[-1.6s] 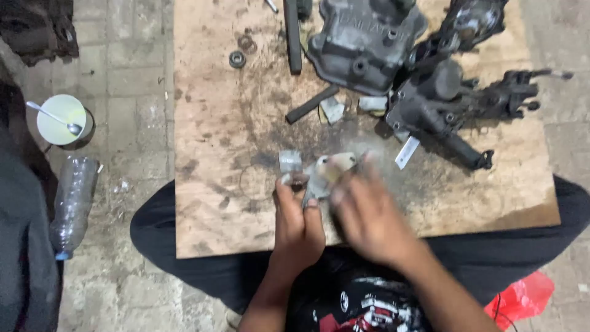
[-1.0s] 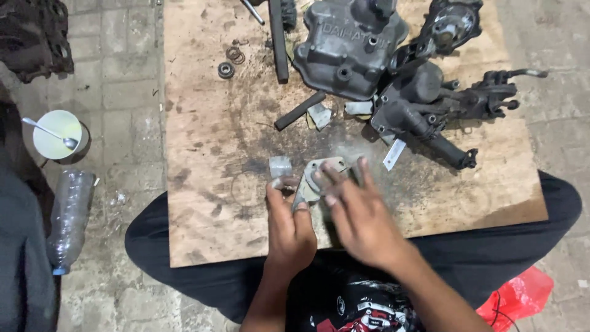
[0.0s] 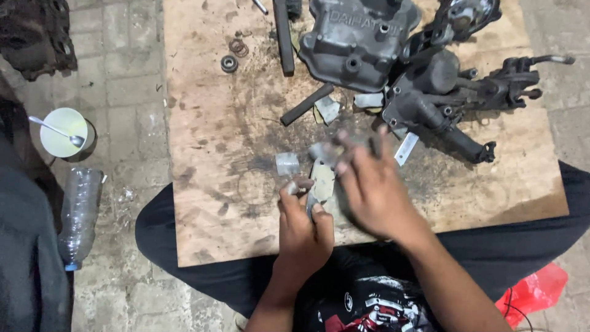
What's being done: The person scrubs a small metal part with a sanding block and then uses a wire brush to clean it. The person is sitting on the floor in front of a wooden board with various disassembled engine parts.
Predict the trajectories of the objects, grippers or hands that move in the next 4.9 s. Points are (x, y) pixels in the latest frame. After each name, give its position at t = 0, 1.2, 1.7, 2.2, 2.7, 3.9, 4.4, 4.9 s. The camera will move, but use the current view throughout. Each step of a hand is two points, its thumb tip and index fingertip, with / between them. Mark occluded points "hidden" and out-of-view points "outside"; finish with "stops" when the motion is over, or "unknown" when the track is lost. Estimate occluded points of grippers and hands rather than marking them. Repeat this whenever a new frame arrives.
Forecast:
grey folded sandpaper pad: (328, 152) (336, 147) (326, 176) (333, 171) (329, 153) (337, 142) (331, 172) (335, 165)
left hand: (318, 212)/(309, 181) (322, 217)/(314, 189) (318, 214)/(309, 185) (312, 210)/(299, 176) (309, 208)/(296, 175) (307, 204)/(300, 174) stops
right hand: (341, 166)/(345, 164) (351, 162)/(352, 163) (335, 199)/(320, 169) (338, 203)/(330, 177) (344, 171)/(337, 143) (353, 162)/(348, 141) (337, 192)/(324, 172) (339, 193)/(337, 153)

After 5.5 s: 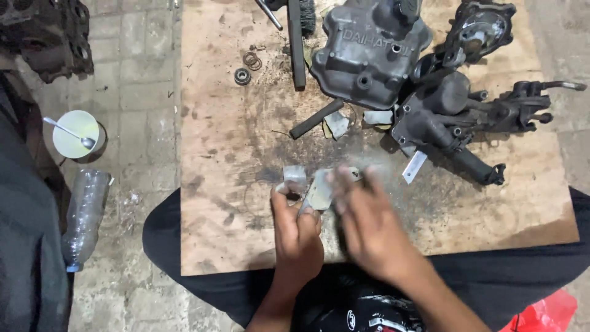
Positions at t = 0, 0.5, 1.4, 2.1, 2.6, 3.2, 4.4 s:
grey folded sandpaper pad: (343, 181) (344, 169) (334, 168) (338, 173) (334, 189) (329, 192) (326, 204)
right hand: (344, 206)/(337, 183) (362, 186)/(362, 164) (351, 184)/(353, 162) (353, 189)/(349, 168) (342, 199)/(335, 185) (341, 198)/(337, 195) (337, 207)/(322, 181)

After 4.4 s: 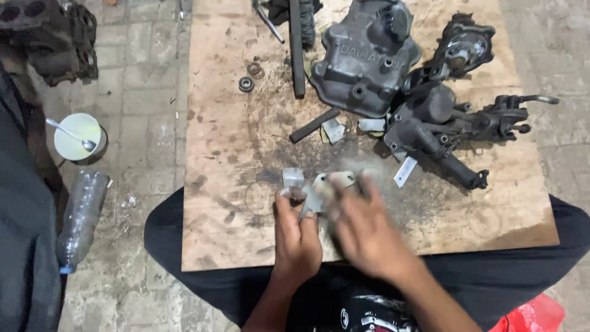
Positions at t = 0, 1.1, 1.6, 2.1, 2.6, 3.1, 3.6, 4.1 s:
angled metal bracket plate: (318, 192) (317, 196) (322, 191) (331, 185) (335, 190) (337, 192) (338, 193) (341, 198)
grey folded sandpaper pad: (332, 192) (321, 181) (339, 170) (379, 169) stops
left hand: (308, 217)/(301, 189) (308, 219)/(303, 192) (308, 219)/(295, 187) (309, 229)/(311, 200) (311, 230)/(316, 200) (310, 231)/(304, 203) (311, 233)/(306, 205) (319, 236)/(312, 206)
right hand: (336, 209)/(323, 185) (337, 214)/(325, 191) (354, 191)/(355, 188) (335, 225)/(342, 196) (344, 193)/(341, 192) (369, 183)/(367, 190) (360, 195)/(361, 185) (365, 185)/(373, 199)

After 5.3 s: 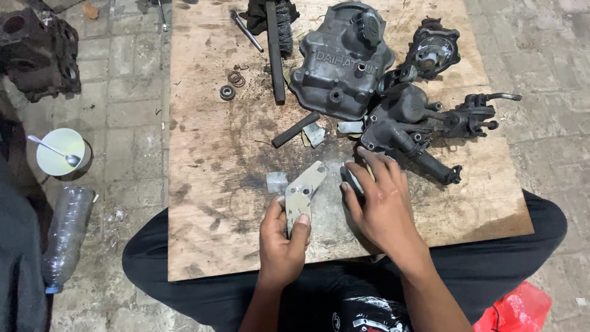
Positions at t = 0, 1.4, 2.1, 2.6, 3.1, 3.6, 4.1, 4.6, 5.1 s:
angled metal bracket plate: (301, 192) (309, 198) (322, 197) (322, 198) (318, 206) (309, 208) (308, 217) (314, 220) (315, 221)
grey folded sandpaper pad: (356, 175) (348, 207) (364, 205) (366, 207) (343, 198) (326, 193) (331, 199) (362, 194) (385, 173)
left hand: (304, 220)/(304, 203) (308, 216)/(309, 197) (312, 220)/(312, 208) (313, 220)/(313, 212) (322, 226)/(318, 215) (319, 226)/(316, 215) (317, 222)/(318, 211) (319, 219)/(320, 211) (317, 226)/(313, 217)
right hand: (345, 189)/(349, 164) (344, 211)/(343, 191) (345, 215)/(369, 187) (342, 218)/(369, 194) (327, 210)/(335, 183) (315, 192)/(314, 170) (331, 209)/(317, 174) (338, 198)/(336, 185) (347, 203)/(340, 191)

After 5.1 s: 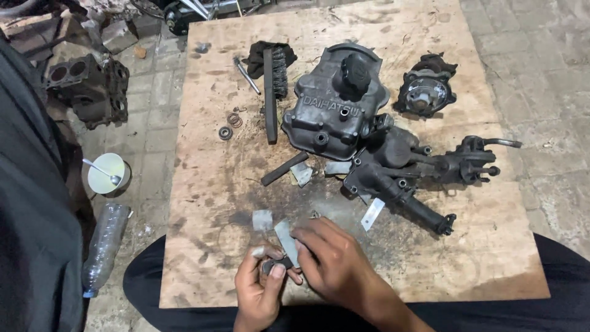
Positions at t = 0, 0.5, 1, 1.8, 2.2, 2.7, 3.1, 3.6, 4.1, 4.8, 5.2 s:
angled metal bracket plate: (279, 261) (286, 256) (286, 249) (282, 250) (289, 247) (284, 246) (290, 241) (288, 245) (289, 247) (294, 246) (297, 240)
grey folded sandpaper pad: (288, 240) (291, 240) (288, 244) (287, 244) (299, 230) (290, 243) (299, 222) (285, 243) (284, 242) (293, 236) (311, 210)
left hand: (279, 267)/(279, 256) (278, 262)/(277, 253) (271, 252)/(279, 245) (269, 250)/(273, 234) (269, 248)/(276, 237) (266, 247)/(272, 234) (274, 246)/(281, 237) (270, 247)/(273, 227) (271, 249)/(275, 228) stops
right hand: (300, 249)/(293, 236) (303, 257)/(292, 236) (300, 253)/(297, 243) (288, 245)/(286, 247) (301, 235)/(300, 223) (293, 240)/(291, 240) (301, 225)/(299, 220) (293, 242)/(285, 232) (292, 249)/(285, 238) (305, 242)/(293, 232) (309, 215)/(310, 206)

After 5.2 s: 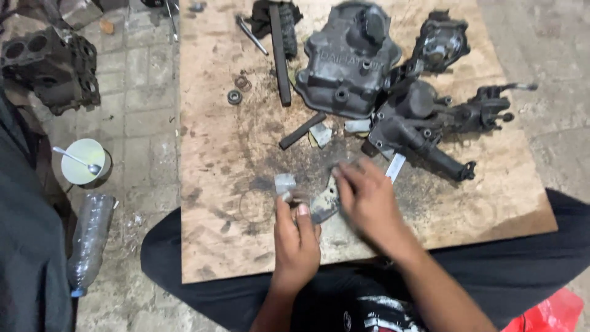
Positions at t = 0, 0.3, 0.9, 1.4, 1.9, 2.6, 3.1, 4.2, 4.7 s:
grey folded sandpaper pad: (339, 170) (337, 169) (337, 169) (339, 173) (327, 187) (337, 168) (338, 170) (332, 172) (329, 185)
right hand: (338, 174)/(337, 167) (336, 175)/(334, 169) (341, 177)/(339, 174) (347, 182)/(337, 178) (328, 189)/(326, 187) (343, 181)/(335, 182) (342, 175)/(337, 171) (339, 177)/(335, 168) (338, 194)/(331, 193)

